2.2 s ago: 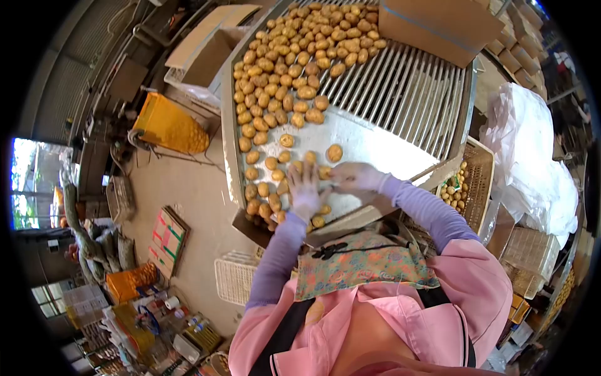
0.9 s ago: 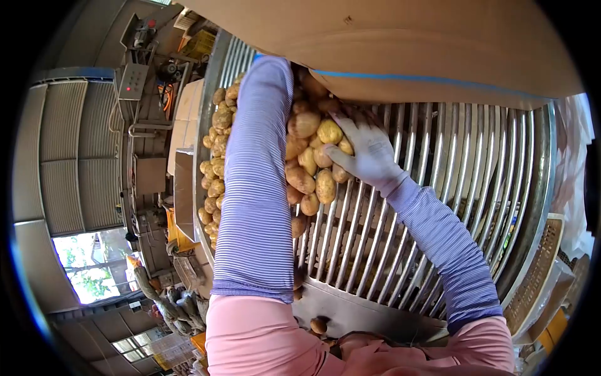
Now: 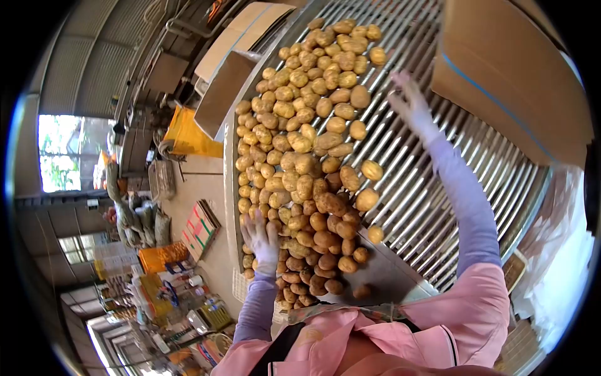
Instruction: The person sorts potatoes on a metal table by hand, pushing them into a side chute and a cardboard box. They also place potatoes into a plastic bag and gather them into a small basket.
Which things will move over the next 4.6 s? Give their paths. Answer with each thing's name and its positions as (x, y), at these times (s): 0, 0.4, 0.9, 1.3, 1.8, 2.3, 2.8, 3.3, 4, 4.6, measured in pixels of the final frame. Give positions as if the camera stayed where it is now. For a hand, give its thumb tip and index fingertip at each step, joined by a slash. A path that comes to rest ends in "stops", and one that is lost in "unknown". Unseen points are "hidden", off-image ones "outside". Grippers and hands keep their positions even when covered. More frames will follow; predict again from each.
pile of potatoes: (308, 160) (305, 156) (308, 176) (301, 223) (289, 260) (292, 252) (299, 239) (294, 242) (296, 238) (277, 254)
left hand: (276, 225)/(263, 210) (286, 239)/(261, 225) (286, 236)/(264, 222) (292, 269)/(276, 252) (292, 299)/(285, 283) (296, 279)/(285, 262) (284, 268)/(274, 253) (282, 287)/(275, 270) (269, 278)/(261, 263) (277, 314)/(267, 303)
right hand: (387, 96)/(391, 70) (355, 21)/(352, 13) (312, 98)/(303, 93) (313, 203)/(308, 182) (324, 316)/(314, 303) (301, 317)/(293, 311) (301, 303)/(290, 291) (319, 296)/(321, 272) (297, 308)/(291, 292) (356, 303)/(350, 282)

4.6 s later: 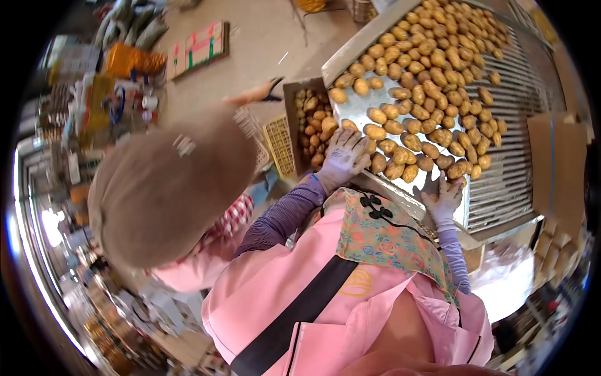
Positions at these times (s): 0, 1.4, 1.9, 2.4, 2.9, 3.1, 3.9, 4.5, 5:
plastic-lined cardboard box: hidden (275, 243) (309, 132) (314, 131) (306, 128) (305, 150) stops
pile of potatoes: (427, 99) (424, 89) (424, 89) (424, 89) (423, 108) (428, 104) (435, 102) (423, 107) (414, 115)
left hand: (366, 155)/(367, 135) (294, 224)/(292, 224) (327, 185)/(329, 183) (324, 182)/(323, 182) (319, 143)/(319, 135) (376, 91)/(376, 70) (374, 92)/(377, 73) (417, 61)/(410, 46) (392, 117)/(402, 98)
right hand: (424, 192)/(443, 168) (338, 143)/(338, 134) (343, 149)/(339, 135) (345, 150)/(341, 127) (410, 187)/(424, 157) (379, 172)/(393, 138) (439, 157)/(459, 144) (500, 125)/(505, 120) (444, 142)/(457, 121)

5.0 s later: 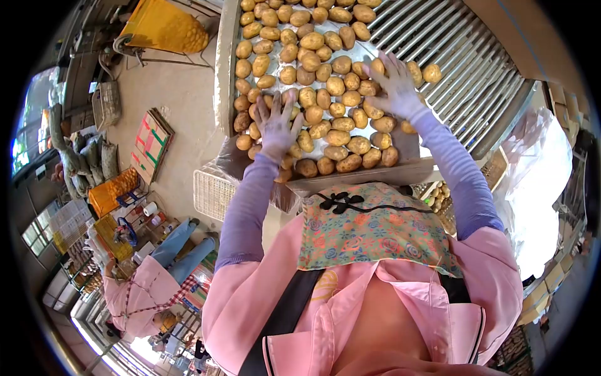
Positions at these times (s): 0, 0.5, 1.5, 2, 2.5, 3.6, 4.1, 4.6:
pile of potatoes: (319, 94) (314, 86) (322, 69) (312, 61) (307, 51) (289, 89) (297, 97) (294, 59)
left hand: (301, 115)/(294, 91) (286, 137)/(282, 122) (326, 162)/(328, 144) (342, 125)/(329, 96) (292, 117)/(274, 99) (269, 156)/(257, 136) (314, 152)/(312, 129) (255, 105)/(249, 90)
right hand: (367, 96)/(364, 64) (337, 168)/(321, 149) (440, 199)/(445, 178) (408, 157)/(418, 111) (322, 158)/(312, 138) (316, 164)/(299, 140) (399, 139)/(407, 105) (319, 170)/(314, 131)

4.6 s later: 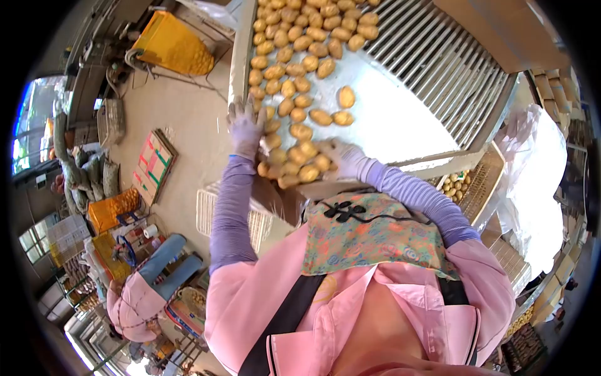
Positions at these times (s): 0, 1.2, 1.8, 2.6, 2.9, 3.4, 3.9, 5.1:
pile of potatoes: (300, 75) (318, 109) (327, 96) (322, 87) (326, 88) (323, 99) (315, 78) (353, 89)
left hand: (266, 117)/(260, 103) (305, 147)/(292, 127) (323, 117)/(312, 102) (327, 140)/(317, 119) (308, 98)/(291, 80) (299, 169)/(297, 149) (315, 136)/(302, 120) (342, 173)/(350, 155)
right hand: (327, 176)/(321, 140) (367, 130)/(354, 104) (318, 194)/(309, 192) (359, 135)/(353, 123) (366, 128)/(367, 103) (387, 164)/(384, 127) (324, 168)/(317, 143) (442, 219)/(441, 214)

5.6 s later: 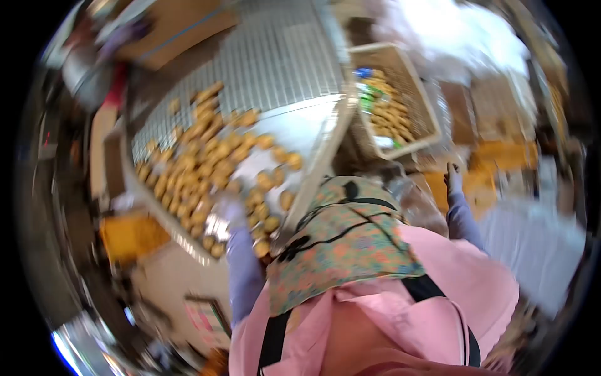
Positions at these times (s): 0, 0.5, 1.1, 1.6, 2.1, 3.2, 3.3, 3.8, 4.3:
pile of potatoes: (211, 179) (198, 174) (204, 162) (218, 185) (221, 212) (197, 194) (187, 195) (199, 192) (210, 195)
left hand: (234, 188)/(225, 190) (245, 241)/(230, 230) (193, 182)/(179, 177) (209, 191)/(200, 186) (244, 252)/(229, 249) (209, 216)/(193, 219) (227, 199)/(204, 203) (146, 155)/(138, 154) (168, 168)/(164, 170)
right hand: (449, 156)/(448, 156) (281, 198)/(265, 161) (231, 107)/(228, 89) (222, 164)/(205, 155) (279, 216)/(251, 216) (260, 228)/(242, 223) (234, 203)/(226, 198) (209, 175)/(194, 169) (212, 178)/(197, 172)

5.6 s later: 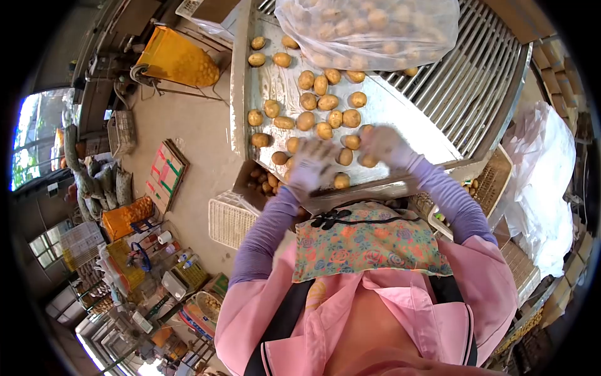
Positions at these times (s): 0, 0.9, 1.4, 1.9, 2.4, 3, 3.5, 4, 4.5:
plastic-lined cardboard box: hidden hidden hidden (378, 285) (373, 281) (276, 225) (279, 186) (286, 181) (279, 198)
pile of potatoes: (315, 118) (310, 151) (278, 143) (286, 146) (286, 146) (286, 146) (286, 146) (286, 146) (302, 142)
left hand: (334, 165)/(334, 143) (315, 180)/(313, 161) (310, 228)/(302, 219) (384, 272)/(381, 274) (356, 264)/(365, 260) (307, 207)/(309, 211) (296, 201)/(281, 198) (299, 207)/(298, 208) (267, 155)/(244, 145)
right hand: (368, 151)/(370, 142) (354, 154)/(354, 125) (293, 198)/(274, 189) (292, 192)/(289, 185) (292, 178)/(294, 175) (295, 206)/(290, 197) (299, 207)/(291, 194) (306, 200)/(302, 188) (357, 170)/(347, 161)

